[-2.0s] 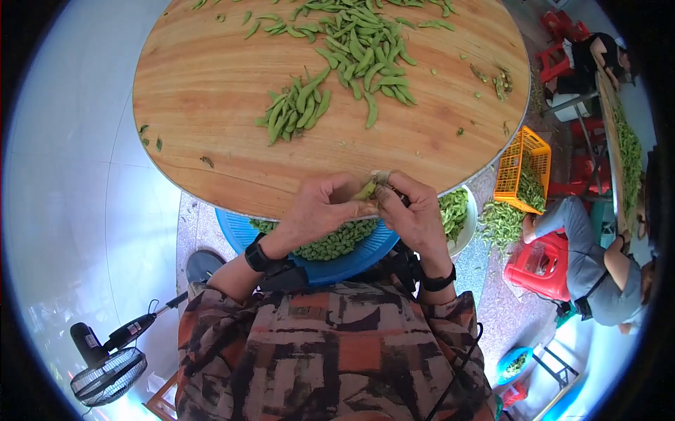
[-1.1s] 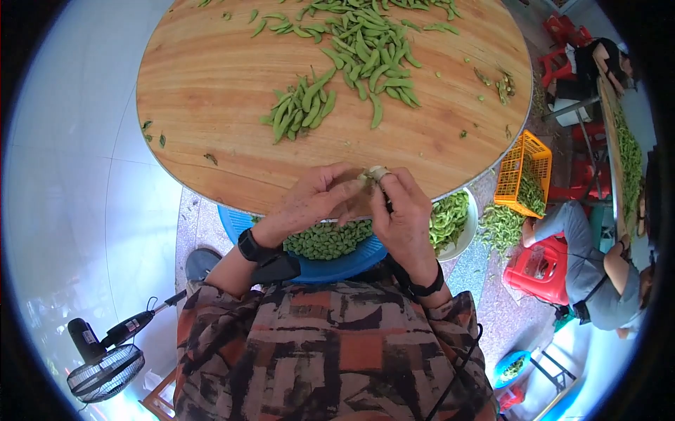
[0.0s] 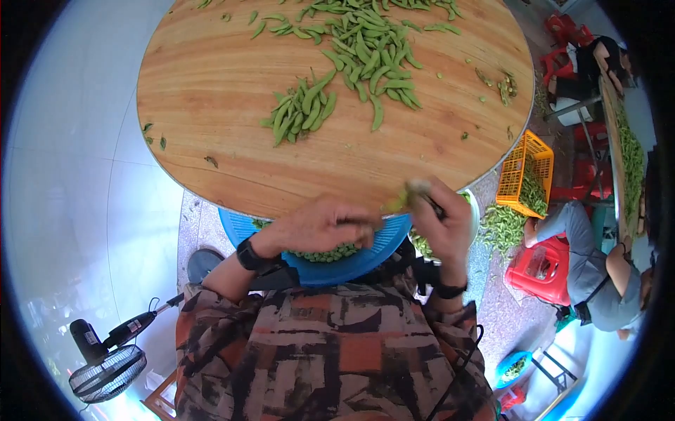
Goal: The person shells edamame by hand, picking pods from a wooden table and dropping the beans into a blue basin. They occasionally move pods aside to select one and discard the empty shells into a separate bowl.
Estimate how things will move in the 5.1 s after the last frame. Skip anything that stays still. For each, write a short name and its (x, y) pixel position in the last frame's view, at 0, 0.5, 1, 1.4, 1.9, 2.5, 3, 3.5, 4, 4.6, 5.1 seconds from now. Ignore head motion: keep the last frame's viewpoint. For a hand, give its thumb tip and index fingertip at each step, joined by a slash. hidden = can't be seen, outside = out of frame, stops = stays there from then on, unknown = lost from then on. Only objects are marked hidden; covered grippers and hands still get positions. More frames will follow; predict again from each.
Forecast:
green edamame pod: (379, 114) (389, 116) (372, 164) (371, 188) (371, 184) (359, 178) (370, 195) (364, 190) (360, 183) (362, 196) hidden
left hand: (363, 229)/(383, 226) (375, 122)/(370, 112) (361, 179)/(361, 174) (362, 194)/(358, 192) (366, 182)/(367, 188) (361, 187)/(364, 179) (359, 193)/(366, 185) (359, 193)/(365, 190) (352, 192)/(368, 180) (348, 205)/(367, 193) (320, 171)/(327, 161)
right hand: (414, 203)/(409, 188) (465, 190)/(460, 174) (382, 177)/(372, 175) (385, 186)/(371, 184) (384, 189)/(377, 182) (385, 191)/(376, 180) (387, 191)/(372, 184) (379, 197)/(375, 187) (374, 193)/(371, 179) (383, 196)/(377, 196) (472, 226)/(466, 210)

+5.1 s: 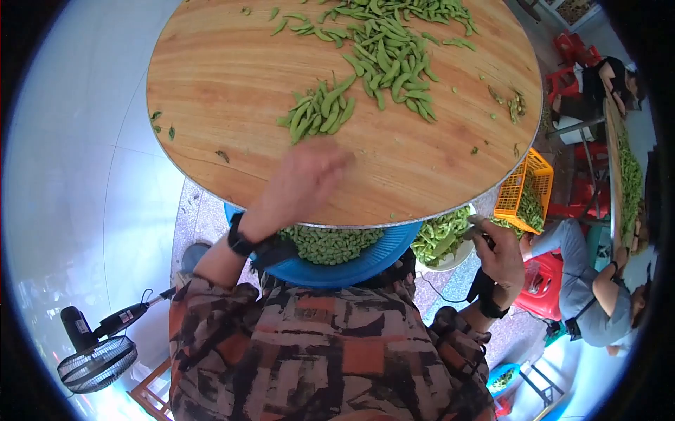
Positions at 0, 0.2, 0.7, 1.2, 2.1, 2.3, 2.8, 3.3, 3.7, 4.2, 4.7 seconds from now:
green edamame pod: hidden hidden (367, 143) (383, 174) (379, 181) (375, 176) (380, 177) (375, 183) (378, 182) (408, 196) hidden
left hand: (338, 175)/(346, 166) (326, 124)/(325, 114) (354, 156)/(349, 155) (369, 193)/(362, 186) (373, 188)/(374, 195) (368, 179)/(383, 175) (373, 184)/(392, 174) (361, 178)/(382, 175) (367, 182)/(378, 181) (369, 225)/(383, 223) (335, 150)/(333, 141)
right hand: (477, 237)/(471, 222) (473, 226)/(468, 212) (397, 177)/(389, 163) (389, 181)/(378, 181) (382, 205)/(383, 196) (375, 204)/(379, 190) (389, 198)/(393, 177) (382, 197)/(379, 183) (394, 192)/(389, 191) (419, 204)/(412, 200) (462, 213)/(458, 195)

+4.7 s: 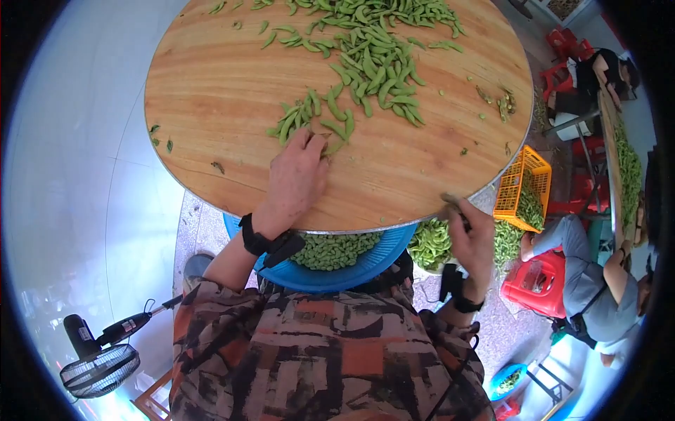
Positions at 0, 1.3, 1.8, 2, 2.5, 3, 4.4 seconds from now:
green edamame pod: (332, 148) (373, 194) (435, 224) hidden hidden hidden hidden
curved green edamame pod: (335, 129) (335, 129) (335, 129) (341, 143) (389, 172) (373, 196) (381, 197)
left hand: (323, 157)/(321, 149) (360, 209)/(369, 183) (336, 235)/(363, 215) (323, 146)/(338, 131) (371, 184)/(374, 178) (356, 198)/(363, 199) (343, 204)/(349, 188)
right hand: (452, 214)/(447, 197) (378, 208)/(377, 201) (445, 232)/(439, 223) (473, 235)/(469, 221) (398, 186)/(386, 178) (387, 197)/(375, 196) (373, 199)/(373, 191)

